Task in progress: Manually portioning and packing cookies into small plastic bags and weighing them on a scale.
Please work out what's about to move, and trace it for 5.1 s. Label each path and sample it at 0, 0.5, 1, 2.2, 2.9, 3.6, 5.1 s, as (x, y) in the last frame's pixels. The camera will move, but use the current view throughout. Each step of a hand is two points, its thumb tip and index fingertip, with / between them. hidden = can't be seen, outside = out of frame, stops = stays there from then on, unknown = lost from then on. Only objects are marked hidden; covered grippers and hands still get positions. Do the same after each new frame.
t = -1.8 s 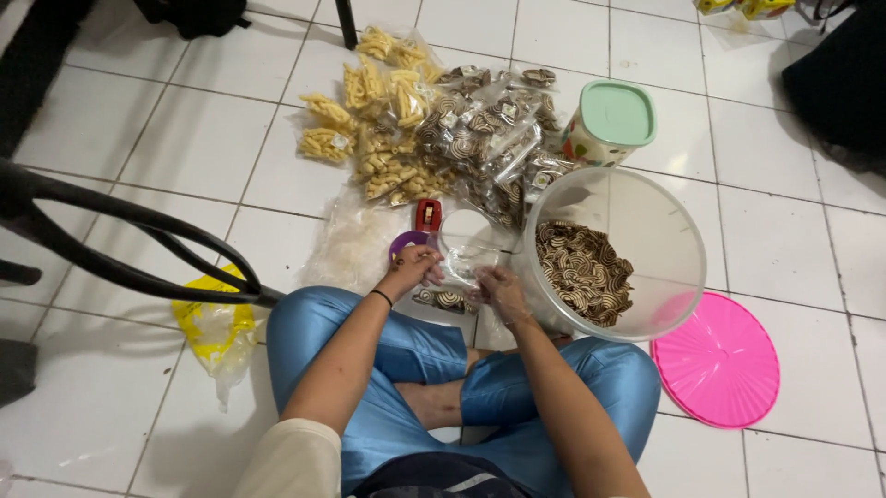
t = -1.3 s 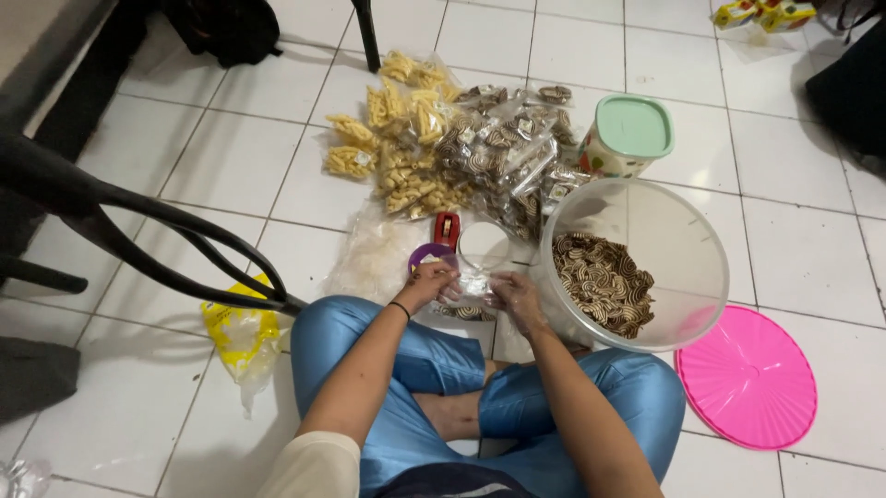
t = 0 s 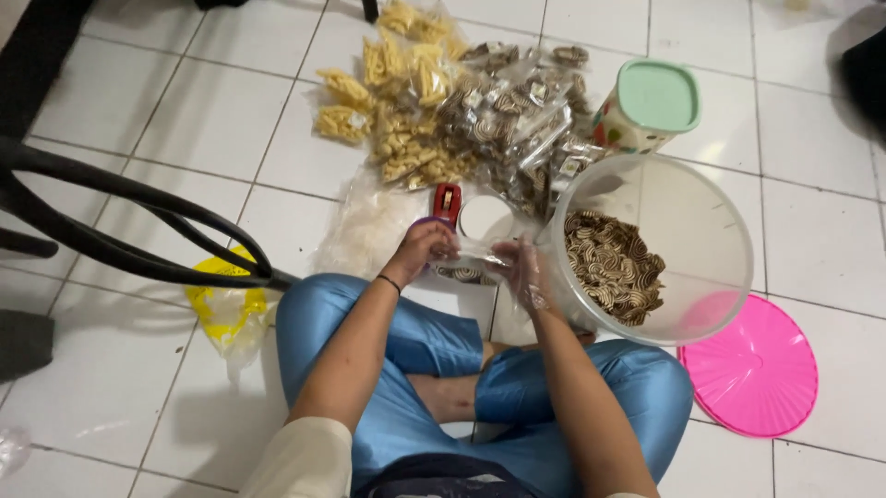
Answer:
left hand: (449, 235)/(455, 236) (450, 238)/(451, 226) (454, 242)/(457, 236) (448, 243)/(452, 232) (450, 260)/(456, 254) (456, 251)/(459, 243) (453, 250)/(460, 246)
right hand: (515, 239)/(498, 243) (494, 249)/(496, 251) (503, 243)/(502, 248) (492, 253)/(496, 245) (488, 254)/(490, 255) (498, 249)/(500, 249) (488, 258)/(488, 254)

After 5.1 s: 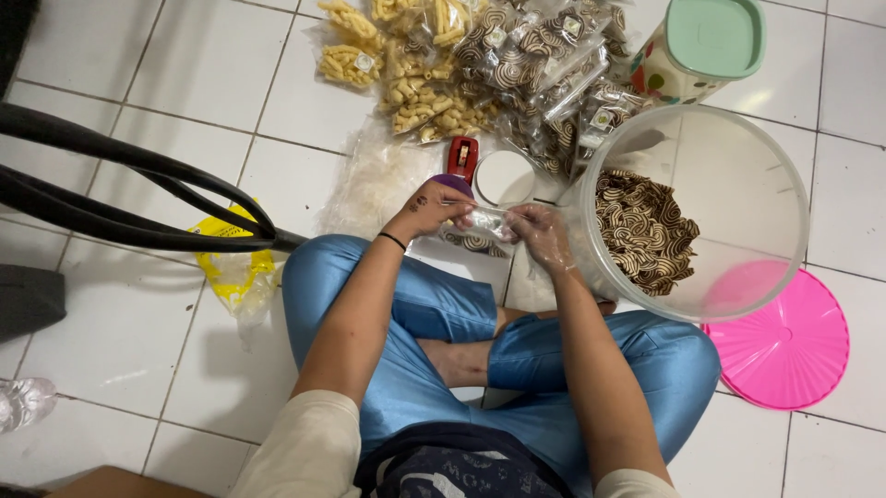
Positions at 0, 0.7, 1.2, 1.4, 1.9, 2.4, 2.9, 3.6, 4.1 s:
left hand: (469, 210)/(476, 205) (453, 195)/(469, 190) (463, 199)/(466, 187) (463, 203)/(466, 192) (470, 224)/(476, 221) (457, 205)/(473, 198) (469, 210)/(474, 197) (463, 210)/(470, 197) (473, 227)/(474, 223)
right hand: (506, 219)/(506, 214) (521, 214)/(516, 205) (504, 218)/(508, 206) (508, 216)/(510, 201) (495, 231)/(494, 224) (508, 218)/(503, 208) (501, 221)/(502, 208) (505, 223)/(499, 209) (493, 232)/(494, 219)

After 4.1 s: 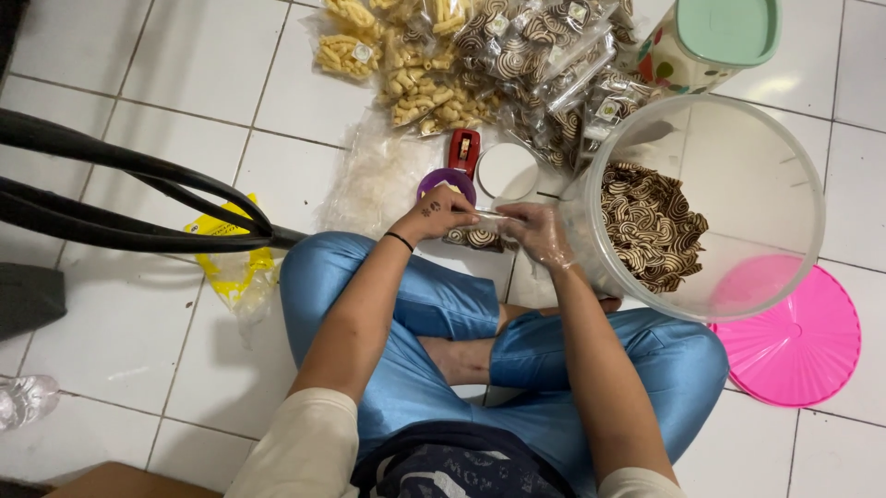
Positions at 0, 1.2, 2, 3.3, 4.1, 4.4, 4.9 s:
small clear bag of swirl cookies: (479, 231) (485, 227) (487, 231) (482, 224) (494, 208) stops
left hand: (475, 222)/(477, 218) (475, 208)/(481, 200) (479, 212)/(482, 209) (472, 208)/(473, 200) (426, 215)/(425, 214) (454, 176)/(444, 173) (464, 171)/(464, 179)
right hand: (496, 227)/(497, 214) (506, 211)/(510, 213) (503, 218)/(507, 217) (504, 217)/(505, 214) (515, 201)/(517, 203) stops

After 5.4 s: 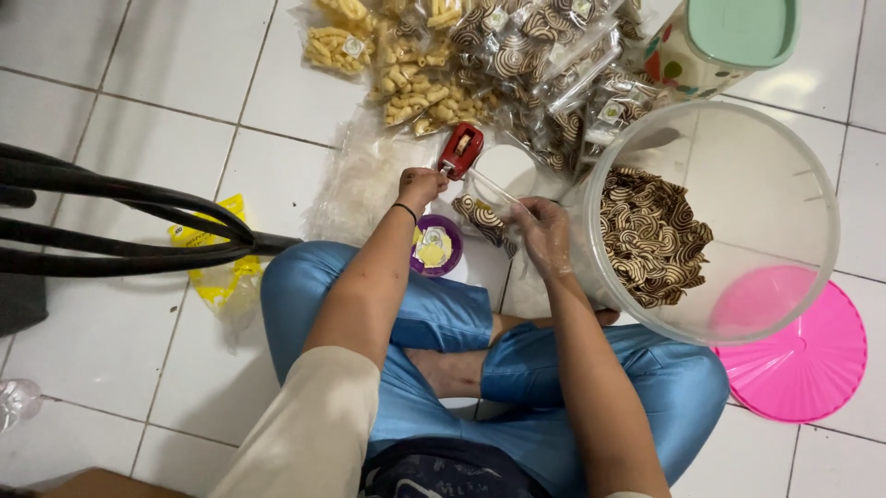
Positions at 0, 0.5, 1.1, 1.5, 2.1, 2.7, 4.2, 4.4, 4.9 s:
small clear bag of swirl cookies: (486, 213) (482, 218) (485, 223) (492, 226) (492, 228) (492, 233) (461, 253) (458, 246) (463, 232)
left hand: (445, 180)/(443, 178) (440, 183)/(445, 188) (472, 195)/(475, 180) (485, 211)/(485, 166) (483, 212)/(472, 168) (483, 218)/(484, 211) (459, 221)/(461, 231) (448, 213)/(450, 223) (446, 210)/(449, 216)
right hand: (508, 206)/(509, 208) (506, 211)/(507, 214) (505, 214)/(507, 214) (504, 214)/(506, 216) (501, 219)/(503, 216) (501, 220)/(502, 218) (489, 237)/(485, 234) (497, 234)/(494, 235) (503, 230)/(506, 232)

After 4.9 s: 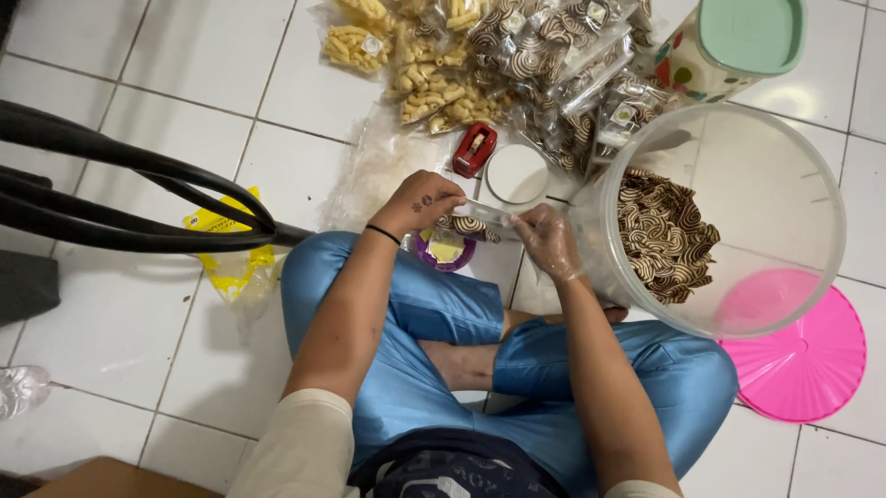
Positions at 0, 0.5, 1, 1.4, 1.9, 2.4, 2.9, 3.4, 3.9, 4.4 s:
small clear bag of swirl cookies: (475, 221) (483, 213) (601, 59) hidden hidden hidden hidden hidden hidden hidden
red tape dispenser: (473, 149) (473, 149) (475, 135) (473, 131) (470, 130) (474, 136) stops
small purple bowl of labels: (444, 243) (444, 243) (444, 243) (444, 243) (444, 243) (445, 225) (452, 202) stops
left hand: (460, 199)/(463, 205) (482, 190)/(479, 197) (474, 148)/(466, 108) (483, 151)/(475, 114) (476, 151)/(471, 119) (440, 131)/(444, 116) (411, 117)/(416, 118) (444, 120)/(449, 123) (449, 133)/(451, 134) (408, 109)/(413, 108)
right hand: (514, 221)/(517, 224) (498, 213)/(497, 201) (632, 18)/(626, 18) (593, 88)/(597, 96) (592, 103)/(603, 86) (462, 215)/(466, 194) (477, 188)/(478, 192) (523, 197)/(526, 191) (471, 205)/(473, 198) (388, 211)/(394, 192)

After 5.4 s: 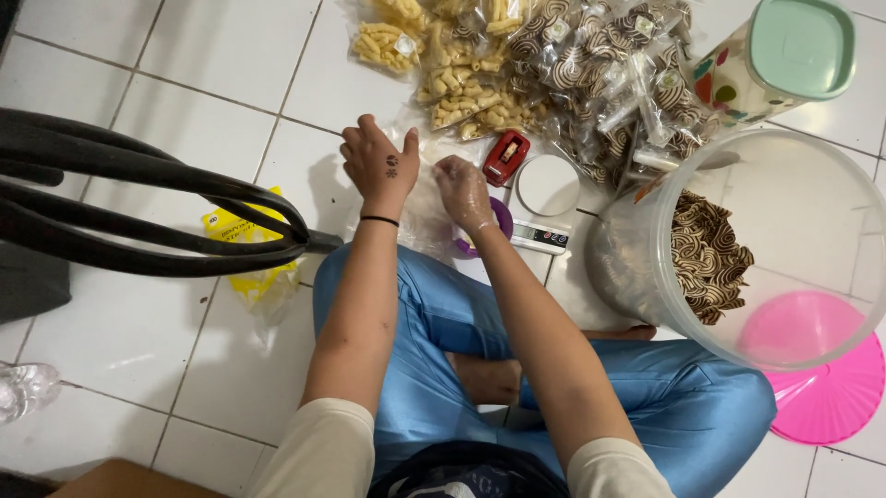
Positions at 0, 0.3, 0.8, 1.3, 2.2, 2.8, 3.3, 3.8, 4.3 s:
small empty clear plastic bag: (422, 194) (421, 180) (466, 188) (537, 196) (540, 192) (539, 189) (550, 201) (545, 209) (551, 216)
left hand: (411, 132)/(376, 124) (406, 143)/(409, 147) (467, 153)/(447, 169) (525, 185)/(522, 202) (521, 199)/(526, 197) (540, 225)/(556, 216) (546, 238)/(562, 220) (525, 208)/(530, 203) (535, 203)/(539, 205)
right hand: (433, 174)/(432, 172) (434, 176)/(436, 170) (481, 168)/(471, 157) (512, 226)/(551, 176) (533, 223)/(531, 220) (536, 231)/(538, 212) (530, 240)/(544, 190) (543, 271)/(533, 250) (646, 283)/(648, 227)

